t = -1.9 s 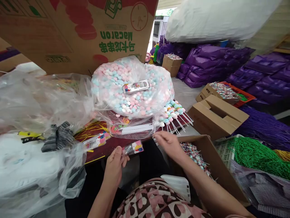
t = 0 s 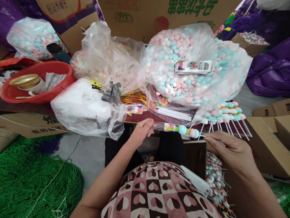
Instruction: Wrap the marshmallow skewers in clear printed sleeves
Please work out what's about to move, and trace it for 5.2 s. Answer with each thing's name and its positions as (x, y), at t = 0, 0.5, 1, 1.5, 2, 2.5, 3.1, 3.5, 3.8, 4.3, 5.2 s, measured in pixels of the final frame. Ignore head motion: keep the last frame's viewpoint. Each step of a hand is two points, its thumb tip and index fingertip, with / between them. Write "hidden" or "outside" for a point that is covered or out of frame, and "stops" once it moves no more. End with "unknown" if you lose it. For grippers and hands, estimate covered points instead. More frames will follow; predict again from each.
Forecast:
clear printed sleeve: (163, 127) (154, 121) (155, 117) (152, 114) (145, 117) (146, 111) (144, 116) (144, 116) (144, 113) (141, 114) (139, 118)
pastel marshmallow skewer: (184, 130) (172, 128) (168, 128) (162, 128) (156, 130) (157, 125) (157, 127) (155, 127) (155, 124) (154, 126) (156, 130)
left hand: (154, 119)/(153, 128) (135, 112)/(153, 105) (155, 121)/(159, 112) (161, 119)/(163, 120) (151, 113)/(154, 114) (156, 122)/(158, 117) (143, 110)/(147, 113) (144, 113)/(148, 114) (154, 117)/(155, 114) (151, 114)/(155, 116) (139, 111)/(138, 113)
right hand: (206, 139)/(202, 137) (186, 139)/(183, 139) (179, 139)/(175, 139) (172, 140)/(169, 139) (167, 139)/(163, 140) (167, 137)/(162, 138) (168, 136)/(165, 138) (165, 137)/(163, 142) (164, 136)/(160, 138) (162, 137)/(159, 141) (168, 140)/(164, 141)

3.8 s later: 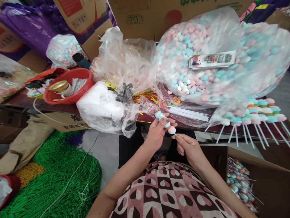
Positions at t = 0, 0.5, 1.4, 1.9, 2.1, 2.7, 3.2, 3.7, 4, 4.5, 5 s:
clear printed sleeve: (155, 112) (152, 113) (150, 117) (150, 118) (151, 119) (151, 118) (151, 117) (154, 119) (157, 118) (155, 115) (154, 120)
pastel marshmallow skewer: (167, 124) (165, 125) (167, 130) (166, 130) (167, 129) (164, 128) (164, 129) (165, 131) (164, 128) (162, 124) (161, 127)
left hand: (165, 117)/(167, 113) (162, 113)/(166, 115) (150, 110)/(149, 112) (150, 111)/(148, 113) (151, 111)/(149, 112) (151, 111)/(150, 111) (153, 113)/(155, 114) (157, 115)/(160, 115) (163, 119)/(165, 117) (168, 124)/(168, 119) (163, 120)/(166, 123)
right hand: (176, 135)/(172, 137) (174, 137)/(171, 141) (181, 140)/(175, 141) (179, 140)/(175, 142) (179, 140)/(175, 145) (176, 138)/(173, 142) (175, 138)/(172, 143) (176, 140)/(173, 144) (173, 138)/(170, 142) (170, 137)/(166, 138) (171, 137)/(167, 140)

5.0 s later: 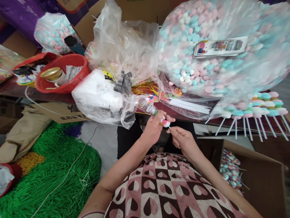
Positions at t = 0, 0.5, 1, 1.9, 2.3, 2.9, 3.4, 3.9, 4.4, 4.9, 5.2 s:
clear printed sleeve: (155, 111) (154, 108) (155, 110) (164, 107) (165, 108) (168, 109) (172, 107) (173, 109) (174, 109) (177, 114) (174, 112)
pastel marshmallow skewer: (161, 118) (159, 114) (160, 117) (165, 115) (165, 115) (168, 115) (170, 117) (171, 117) (172, 116) (175, 117) (172, 115)
left hand: (163, 111)/(166, 114) (167, 115)/(169, 111) (160, 108)/(164, 110) (171, 122)/(172, 122) (171, 124)/(169, 126) (173, 124)/(171, 127) (172, 123)/(171, 124) (174, 123)/(173, 123) (173, 123)/(173, 121) (172, 121)/(172, 123) (172, 120)/(172, 119)
right hand: (170, 129)/(167, 132) (170, 129)/(166, 129) (170, 131)/(167, 135) (173, 119)/(170, 118) (171, 120)/(168, 119) (174, 121)/(171, 121) (175, 123)/(172, 125) (176, 125)/(173, 126) (175, 122)/(174, 123) (176, 124)/(177, 128) (180, 123)/(179, 120)

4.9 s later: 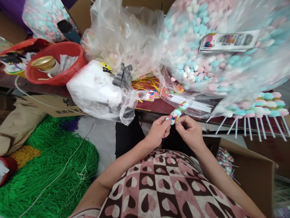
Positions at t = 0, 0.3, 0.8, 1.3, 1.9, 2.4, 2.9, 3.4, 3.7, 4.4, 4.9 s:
clear printed sleeve: (179, 111) (175, 109) (175, 109) (174, 108) (173, 108) (161, 92) (154, 100) (153, 106) (153, 106) (150, 110) (154, 105)
pastel marshmallow skewer: (176, 114) (173, 112) (173, 113) (172, 113) (171, 113) (162, 101) (159, 108) (158, 112) (157, 113) (154, 114) (157, 109)
left hand: (174, 119)/(173, 120) (173, 117)/(173, 116) (173, 118)/(173, 117) (172, 119)/(172, 117) (172, 118)/(171, 117) (166, 110)/(164, 109) (164, 109)/(163, 105) (157, 102)/(159, 101) (160, 104)/(163, 104) (156, 100)/(154, 102) (162, 105)/(166, 104)
right hand: (177, 122)/(178, 126) (181, 120)/(180, 118) (177, 120)/(174, 119) (176, 119)/(173, 120) (174, 118)/(173, 120) (164, 125)/(162, 121) (168, 128)/(162, 125) (170, 127)/(165, 121) (169, 127)/(164, 124) (167, 129)/(162, 128) (166, 125)/(163, 127)

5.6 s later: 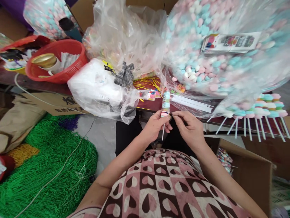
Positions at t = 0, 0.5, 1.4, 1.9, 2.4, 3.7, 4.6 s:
clear printed sleeve: (166, 101) (170, 104) (179, 112) (182, 109) (161, 85) (153, 105) (152, 105)
pastel marshmallow skewer: (166, 106) (169, 109) (176, 116) (177, 116) (161, 95) (155, 109) (155, 110)
left hand: (172, 115)/(169, 114) (173, 119)/(172, 118) (172, 125)/(173, 115) (171, 125)/(172, 113) (163, 105)/(165, 105) (142, 91)/(151, 90) (152, 97)/(156, 100)
right hand: (176, 116)/(172, 115) (174, 116)/(170, 116) (189, 103)/(181, 102) (198, 90)/(190, 90) (175, 109)/(175, 101) (168, 124)/(165, 128) (167, 124)/(162, 120)

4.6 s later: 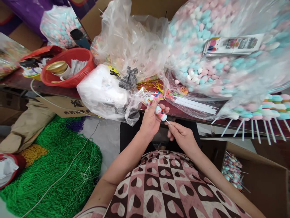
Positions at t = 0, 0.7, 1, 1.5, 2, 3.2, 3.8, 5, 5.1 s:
clear printed sleeve: (155, 107) (156, 106) (158, 109) (156, 108) (158, 110) (151, 106) (153, 105) (167, 97) (163, 98)
pastel marshmallow skewer: (159, 111) (158, 109) (160, 111) (158, 110) (159, 112) (155, 108) (156, 108) (168, 101) (164, 102)
left hand: (156, 99)/(160, 101) (166, 109)/(167, 108) (169, 113)/(169, 112) (163, 109)/(163, 108) (166, 113)/(165, 109) (148, 99)/(156, 102) (160, 104)/(162, 105) (172, 111)/(171, 114) (170, 111)/(167, 112)
right hand: (170, 125)/(165, 122) (167, 117)/(166, 120) (166, 119)/(167, 124) (167, 118)/(165, 123) (166, 120)/(167, 125) (187, 114)/(188, 117) (174, 125)/(170, 122) (168, 123)/(165, 127) (171, 122)/(167, 125)

